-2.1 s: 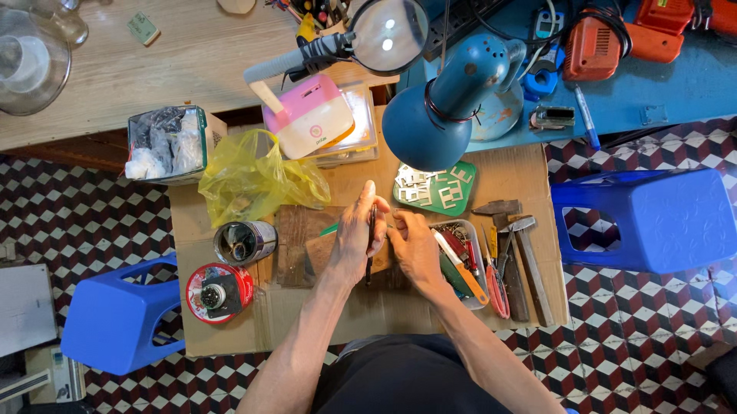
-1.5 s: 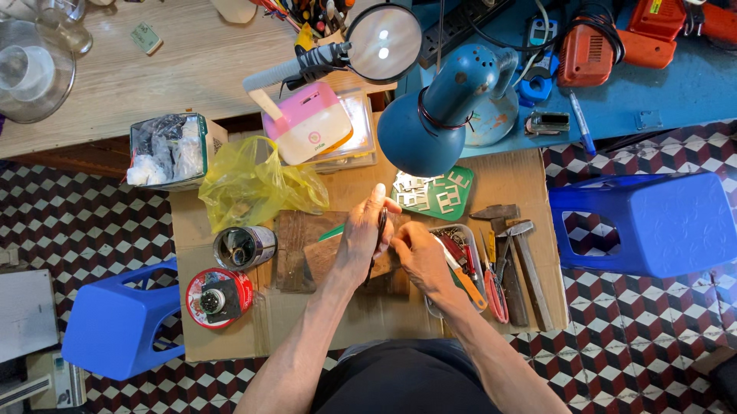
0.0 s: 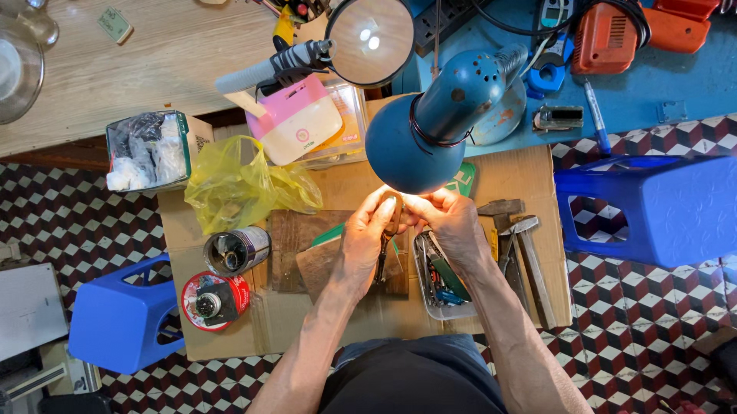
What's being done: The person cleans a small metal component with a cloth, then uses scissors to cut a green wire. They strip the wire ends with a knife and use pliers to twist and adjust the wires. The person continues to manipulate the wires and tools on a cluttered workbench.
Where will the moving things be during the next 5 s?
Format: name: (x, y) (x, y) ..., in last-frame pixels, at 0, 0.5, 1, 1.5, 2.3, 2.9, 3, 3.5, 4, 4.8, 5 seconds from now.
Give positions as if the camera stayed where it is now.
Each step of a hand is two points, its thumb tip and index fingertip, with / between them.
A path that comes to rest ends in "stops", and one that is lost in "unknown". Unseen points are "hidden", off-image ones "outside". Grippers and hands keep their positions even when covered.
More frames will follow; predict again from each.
brown leather loop strap with metal clasp: (387, 239) (386, 236) (388, 218) (389, 216) (378, 223) (359, 227) (359, 227) (351, 221) (347, 223) (406, 240) (392, 249)
left hand: (389, 202)/(403, 189) (395, 203)/(406, 185) (398, 211)/(394, 201) (394, 213)/(392, 200) (393, 230)/(396, 215) (392, 233)/(394, 213) (393, 233)/(394, 212) (382, 237)/(387, 218) (384, 248)/(393, 228) (370, 267)/(385, 256) (383, 247)/(408, 242)
right hand: (410, 198)/(403, 201) (413, 196)/(406, 200) (415, 199)/(409, 201) (414, 202)/(407, 202) (422, 224)/(418, 213) (422, 234)/(418, 219) (423, 232)/(420, 218) (416, 239)/(418, 227) (416, 250)/(420, 238) (437, 265)/(440, 264) (429, 271)/(433, 272)

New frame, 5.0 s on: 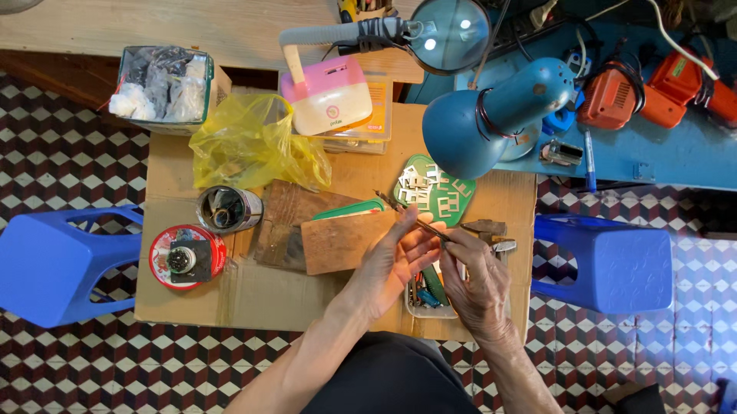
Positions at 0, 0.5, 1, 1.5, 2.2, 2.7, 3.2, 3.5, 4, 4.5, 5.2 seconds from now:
brown leather loop strap with metal clasp: (415, 220) (388, 188) (391, 173) (396, 167) (404, 169) (414, 191) (417, 193) (417, 194) (416, 194) (417, 191) (410, 179)
left hand: (408, 215)/(425, 219) (399, 199)/(404, 191) (411, 193)/(409, 174) (415, 198)/(419, 180) (416, 190)/(425, 183) (421, 195)/(431, 188) (422, 199)/(434, 191) (422, 201)/(432, 187) (420, 201)/(430, 187) (421, 198)/(433, 195) (424, 209)/(411, 184)
right hand: (443, 248)/(452, 246) (438, 231)/(445, 227) (432, 218)/(437, 209) (445, 217)/(444, 205) (447, 220)/(453, 193) (446, 212)/(435, 200) (429, 190)/(419, 189) (427, 191)/(416, 192) (426, 190)/(415, 194) stops

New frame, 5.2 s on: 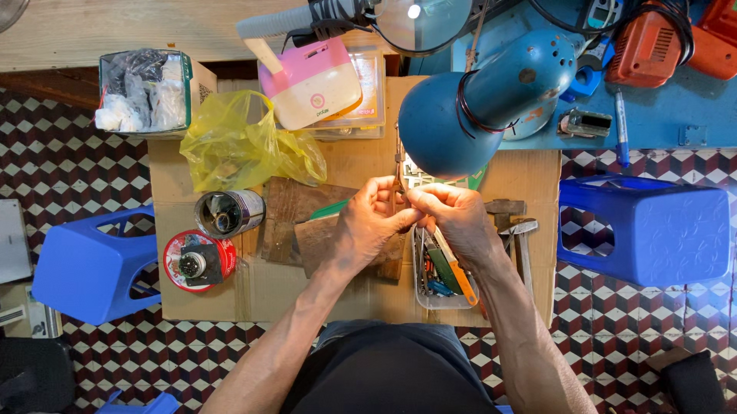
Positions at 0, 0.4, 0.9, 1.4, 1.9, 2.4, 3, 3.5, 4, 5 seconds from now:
left hand: (417, 212)/(403, 183) (402, 200)/(410, 178) (401, 201)/(407, 186) (396, 202)/(405, 186) (387, 193)/(396, 184) (394, 186)/(399, 181) (405, 193)/(414, 190) (402, 196)/(411, 191) (399, 199)/(407, 192) (388, 200)/(397, 189)
right hand: (417, 194)/(407, 200) (421, 194)/(410, 206) (421, 194)/(412, 210) (419, 194)/(406, 202) (409, 204)/(403, 195) (410, 205)/(415, 190) (418, 204)/(423, 192) (415, 209)/(420, 195) (409, 213)/(415, 194) (409, 215)/(412, 197)

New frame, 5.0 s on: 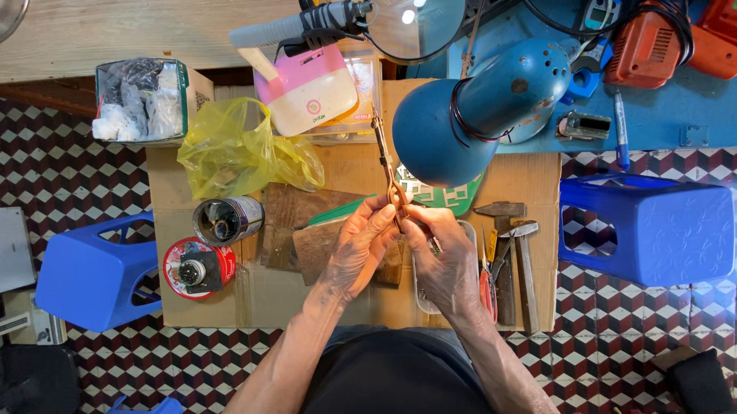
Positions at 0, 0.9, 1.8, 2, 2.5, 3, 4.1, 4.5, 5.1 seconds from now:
brown leather loop strap with metal clasp: (390, 181) (388, 194) (380, 187) (380, 181) (396, 186) (395, 188) (398, 200) (401, 205) (401, 198)
left hand: (386, 210)/(395, 197) (380, 209)/(380, 198) (371, 208)/(383, 188) (374, 208)/(389, 186) (396, 203)/(413, 187) (391, 210)/(401, 188) (382, 205)/(398, 198) (385, 210)/(400, 201) (398, 213)/(389, 184)
right hand: (407, 225)/(410, 206) (406, 211)/(405, 201) (405, 210)/(406, 198) (399, 222)/(401, 208) (406, 232)/(412, 222) (400, 237)/(411, 220) (392, 243)/(407, 223) (420, 215)/(422, 207) (409, 205)/(403, 205)

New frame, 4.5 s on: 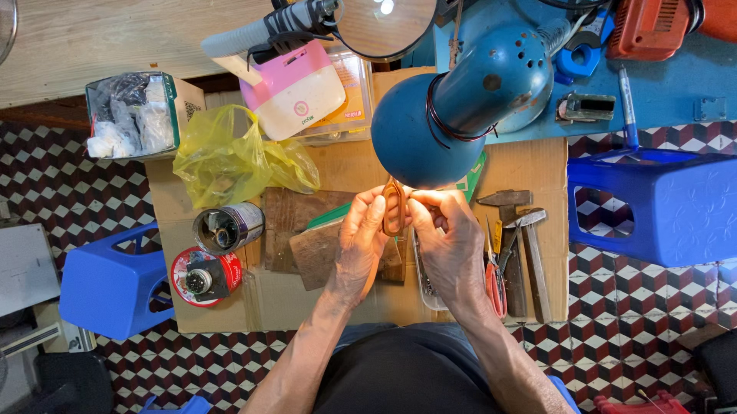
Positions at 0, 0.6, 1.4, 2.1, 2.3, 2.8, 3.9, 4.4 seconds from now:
left hand: (376, 204)/(393, 193) (391, 206)/(381, 176) (397, 206)/(370, 169) (397, 203)/(375, 166) (396, 204)/(374, 168) (384, 209)/(385, 196) (362, 207)/(375, 201) (361, 209)/(376, 202)
right hand: (413, 207)/(415, 198) (401, 197)/(396, 196) (404, 193)/(393, 208) (406, 188)/(393, 200) (402, 191)/(392, 195) (404, 196)/(392, 197) (393, 199)/(387, 202) (395, 202)/(385, 204)

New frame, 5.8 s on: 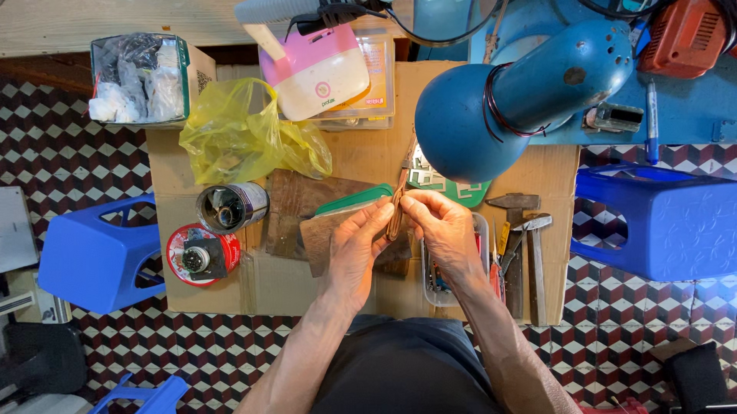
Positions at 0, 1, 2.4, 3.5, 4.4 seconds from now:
brown leather loop strap with metal clasp: (400, 193) (397, 189) (377, 207) (399, 218) (401, 219)
left hand: (385, 211)/(392, 203) (385, 211)/(391, 204) (387, 246)/(375, 204) (418, 231)/(405, 198) (421, 229)/(405, 199)
right hand: (407, 202)/(399, 197) (408, 204)/(399, 204) (413, 222)/(409, 218) (440, 211)/(433, 212) (435, 217)/(436, 220)

